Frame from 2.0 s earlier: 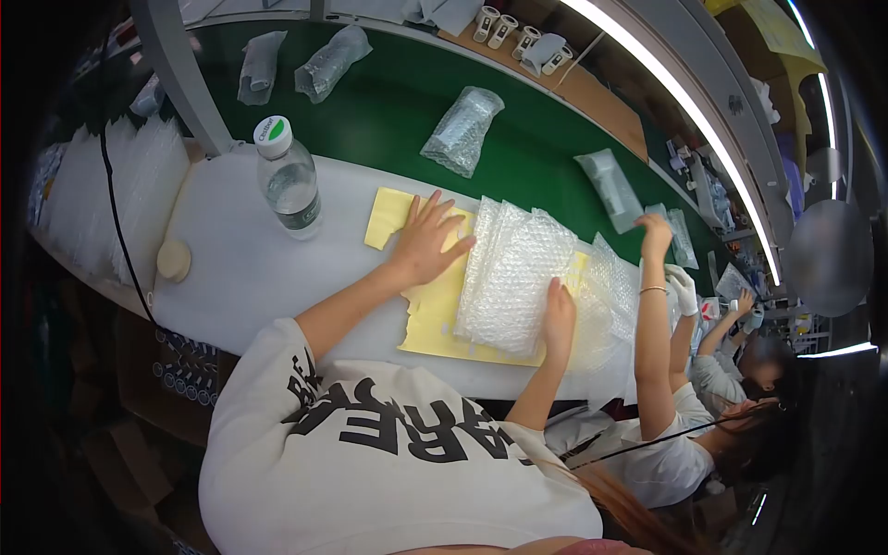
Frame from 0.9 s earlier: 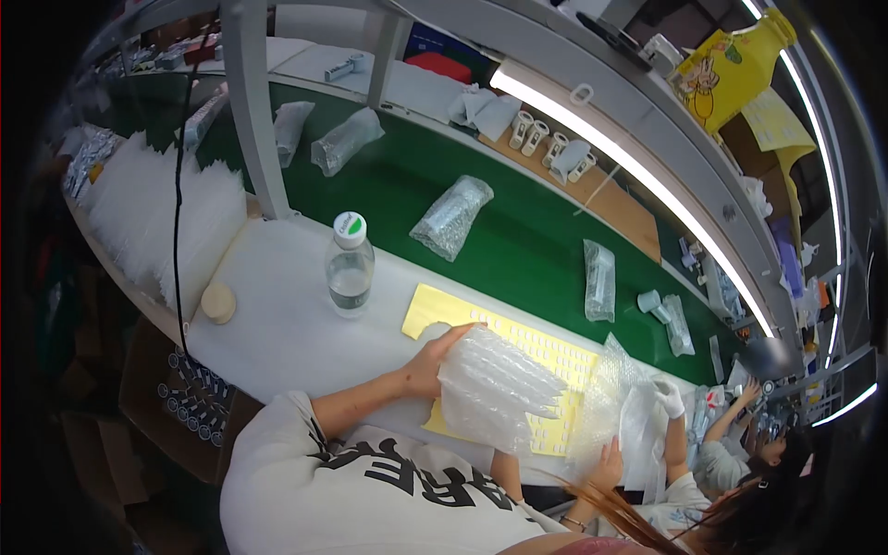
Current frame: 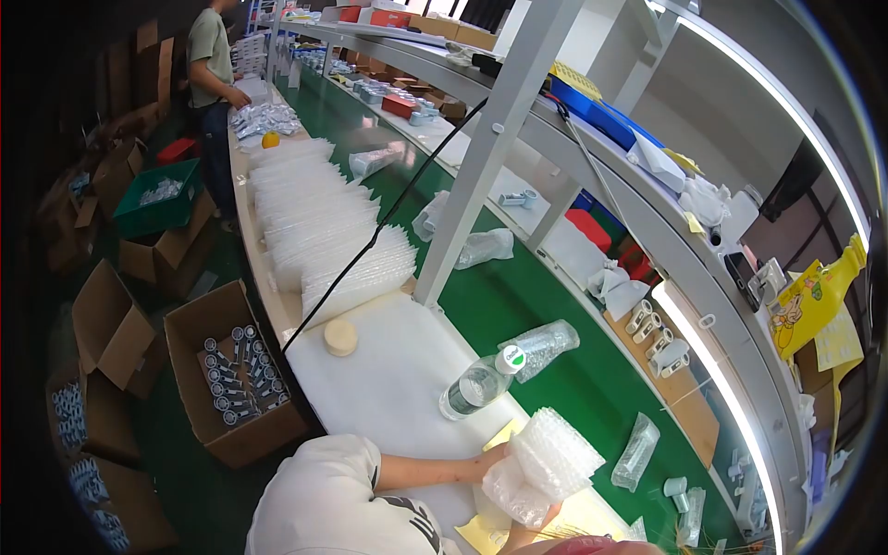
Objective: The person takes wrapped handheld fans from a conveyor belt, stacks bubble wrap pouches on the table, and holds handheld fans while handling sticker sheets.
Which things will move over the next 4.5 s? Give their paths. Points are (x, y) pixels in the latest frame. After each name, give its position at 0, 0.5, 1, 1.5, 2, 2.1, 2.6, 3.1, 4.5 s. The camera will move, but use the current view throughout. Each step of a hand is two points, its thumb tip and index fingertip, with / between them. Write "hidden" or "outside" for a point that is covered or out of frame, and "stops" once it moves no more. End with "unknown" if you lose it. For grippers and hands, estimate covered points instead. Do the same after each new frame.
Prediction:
stack of bubble wrap pouches: (544, 465) (529, 483) (514, 481) outside (572, 547) (572, 547) (568, 542) stops
left hand: (520, 484)/(536, 454) (507, 493)/(524, 469) (475, 491)/(494, 485) (556, 536)/(564, 532) (554, 545)/(556, 527) (552, 547)/(555, 526) (545, 525)/(543, 521) (539, 533)/(535, 530) (533, 539)/(532, 540)
right hand: (521, 486)/(551, 473) (514, 502)/(537, 491) (514, 522)/(530, 508) outside outside/(570, 551) outside/(568, 552) (559, 554)/(566, 551) stops

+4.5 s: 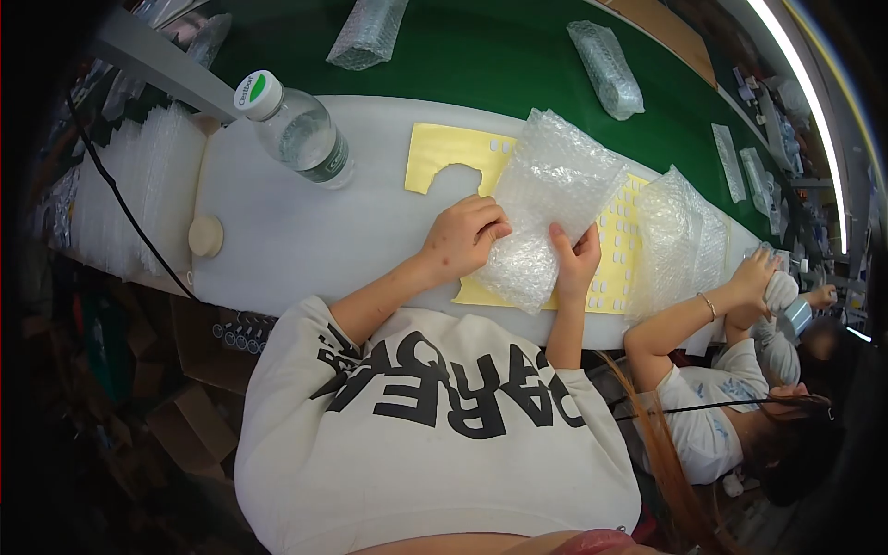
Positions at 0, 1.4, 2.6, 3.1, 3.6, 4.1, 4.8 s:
stack of bubble wrap pouches: (548, 208) (556, 211) (560, 215) (565, 211) (564, 211) (571, 210) (563, 208)
left hand: (500, 232)/(498, 233) (511, 227)/(504, 227) (510, 234)/(501, 237) (508, 228)/(502, 234) (518, 228)/(500, 235) (517, 248)/(497, 242) (515, 230)/(502, 237)
right hand: (553, 233)/(566, 220) (568, 229)/(579, 213) (575, 234)/(585, 217) (581, 231)/(591, 213) (579, 234)/(588, 215) (586, 229)/(594, 212) (579, 233)/(590, 212)

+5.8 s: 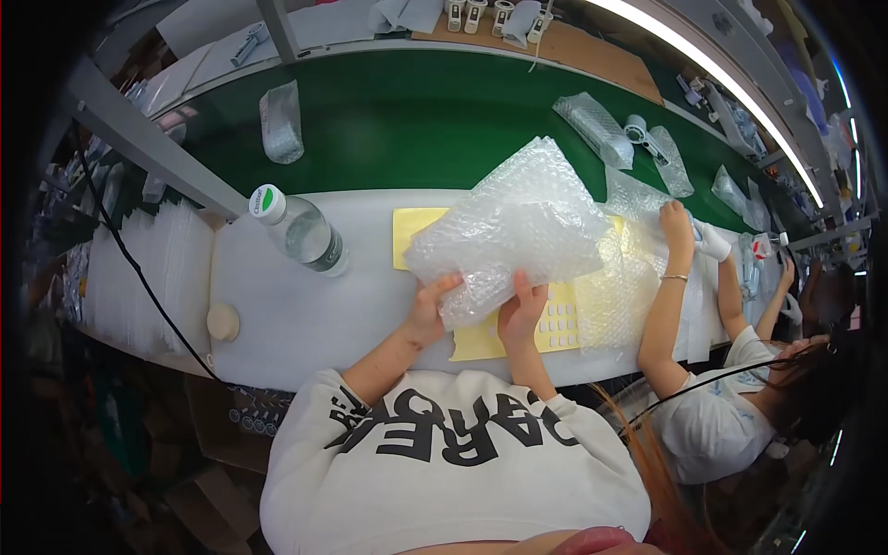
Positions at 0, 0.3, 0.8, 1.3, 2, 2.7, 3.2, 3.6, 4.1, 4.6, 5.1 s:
stack of bubble wrap pouches: (506, 229) (490, 238) (455, 275) (467, 297) (515, 289) (454, 217) (530, 226) (566, 252) (566, 240) stops
single bubble wrap pouch: (617, 284) (617, 284) (617, 284) (617, 284) (617, 284) (605, 280) (635, 301) (624, 333) (626, 319) (582, 327) (519, 269)
left hand: (460, 284)/(440, 241) (429, 278)/(408, 223) (399, 328)/(387, 264) (400, 335)/(411, 279) (462, 326)/(418, 241) (411, 263)/(400, 244) (506, 261)/(503, 253) (542, 309)/(548, 300) (602, 319)/(625, 304) (550, 315)/(545, 310) (486, 260)/(486, 240)
right hand: (522, 274)/(534, 251) (536, 297)/(574, 248) (500, 317)/(550, 230) (507, 304)/(517, 257) (551, 319)/(579, 255) (623, 288)/(637, 278) (636, 327)/(662, 303) (626, 358)/(661, 320) (590, 352)/(627, 311) (570, 352)/(587, 329) (549, 314)/(562, 303)

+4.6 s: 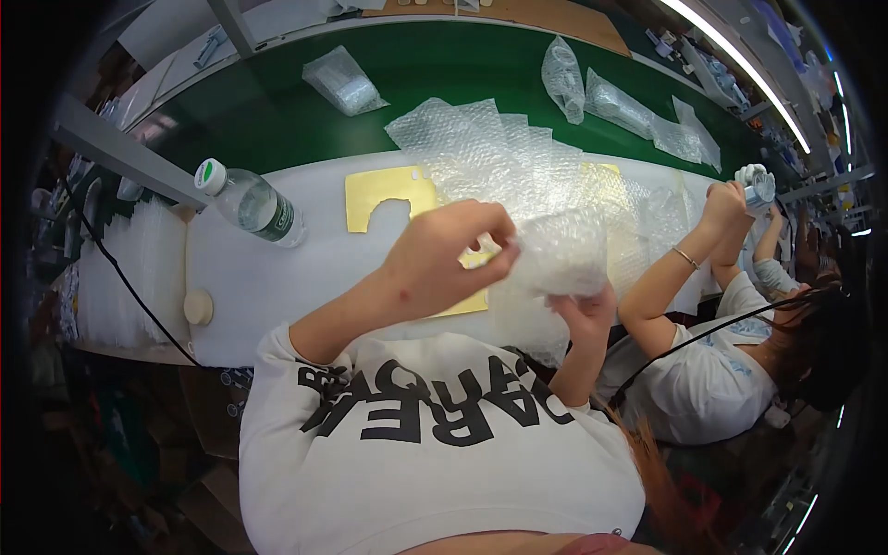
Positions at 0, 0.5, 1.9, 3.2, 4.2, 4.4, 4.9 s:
stack of bubble wrap pouches: (493, 160) (493, 160) (512, 176) (487, 223) (458, 229) (442, 229) (404, 233)
single bubble wrap pouch: (552, 271) (472, 211) hidden hidden hidden hidden hidden
left hand: (507, 255)/(500, 250) (430, 202)/(431, 182) (472, 162)/(473, 136) (474, 196)/(478, 172) (400, 193)/(406, 175) (412, 206)/(394, 177) (400, 257)/(335, 180)
right hand: (546, 303)/(562, 276) (514, 260)/(527, 247) (515, 216)/(511, 198) (523, 214)/(492, 182) (497, 222)/(494, 202) (479, 228)/(475, 207) (443, 241)/(468, 193)

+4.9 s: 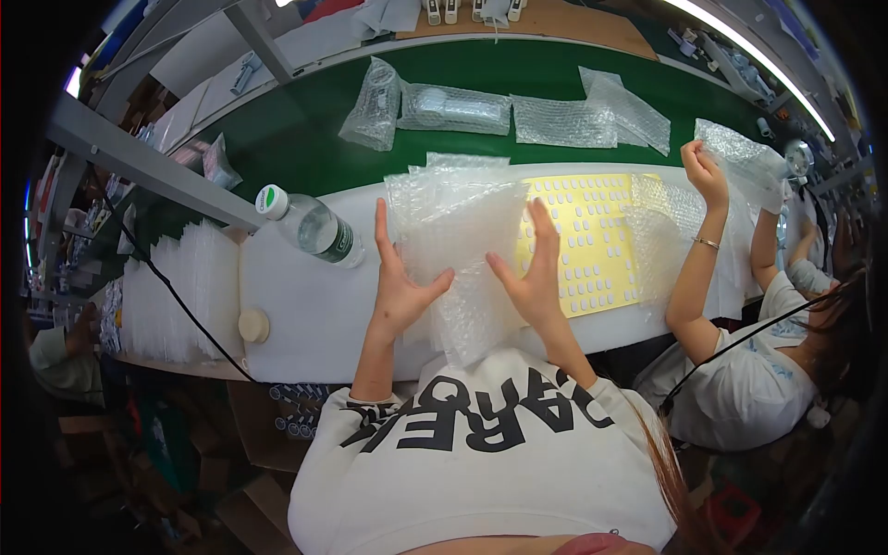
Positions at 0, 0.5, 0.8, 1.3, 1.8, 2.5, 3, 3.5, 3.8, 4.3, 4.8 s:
stack of bubble wrap pouches: (461, 253) (490, 237) (471, 229) (609, 219) (529, 228) stops
single bubble wrap pouch: (563, 122) (563, 122) (563, 122) (563, 122) (480, 121) (485, 238) (485, 223) (485, 223) hidden hidden hidden
pair of bubble wrap pouches: (627, 111) (627, 111) (627, 111) (627, 111) (627, 111) (627, 111) (627, 111) (417, 53) (419, 177) (428, 226) (430, 236)
left hand: (456, 275)/(390, 203) (489, 289)/(448, 214) (482, 241)/(454, 198) (544, 198)/(528, 170) (501, 141)/(498, 126) (444, 259)/(463, 247) (513, 277)/(510, 234) (461, 234)/(447, 201) (432, 209)/(431, 180) (418, 228)/(433, 214) (422, 229)/(409, 205)
right hand: (495, 258)/(517, 212) (508, 289)/(523, 233) (528, 293)/(546, 219) (631, 266)/(639, 248) (595, 263)/(605, 238) (585, 218)/(581, 207) (479, 163)/(473, 138) (490, 86)/(488, 67) (522, 211)/(528, 175) (512, 258)/(520, 212) (555, 218)/(566, 192)

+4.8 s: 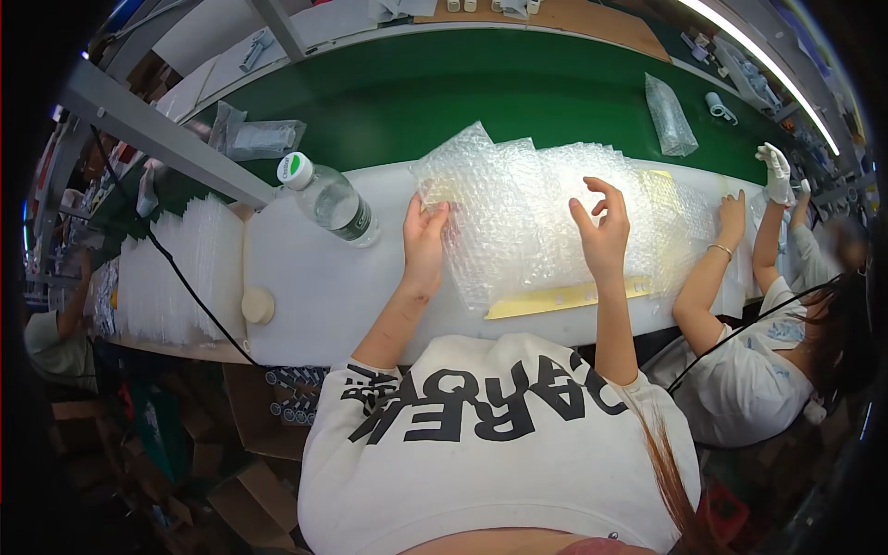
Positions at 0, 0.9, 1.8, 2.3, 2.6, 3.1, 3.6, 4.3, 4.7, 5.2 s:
stack of bubble wrap pouches: (562, 219) (540, 208) (539, 210) (578, 189) (559, 218) (622, 204) (630, 219) (622, 220) (603, 203) (603, 203)
bubble-wrapped handheld fan: (669, 115) (669, 115) (669, 115) (669, 115) (669, 115) (669, 115) (669, 115) (669, 115) (669, 115) (426, 97)
left hand: (445, 209)/(430, 185) (492, 215)/(463, 182) (496, 199)/(498, 178) (550, 189)/(537, 146) (519, 299)/(531, 238) (618, 186)/(586, 161) (638, 194)/(592, 178) (606, 207)/(571, 180) (552, 234)/(546, 206) (491, 211)/(493, 201)
right hand: (576, 206)/(587, 182) (617, 227)/(610, 198) (601, 216)/(578, 194) (611, 208)/(599, 167) (577, 299)/(606, 243) (656, 220)/(627, 192) (663, 223)/(650, 210) (672, 218)/(680, 200) (622, 259)/(615, 237) (417, 153)/(434, 148)

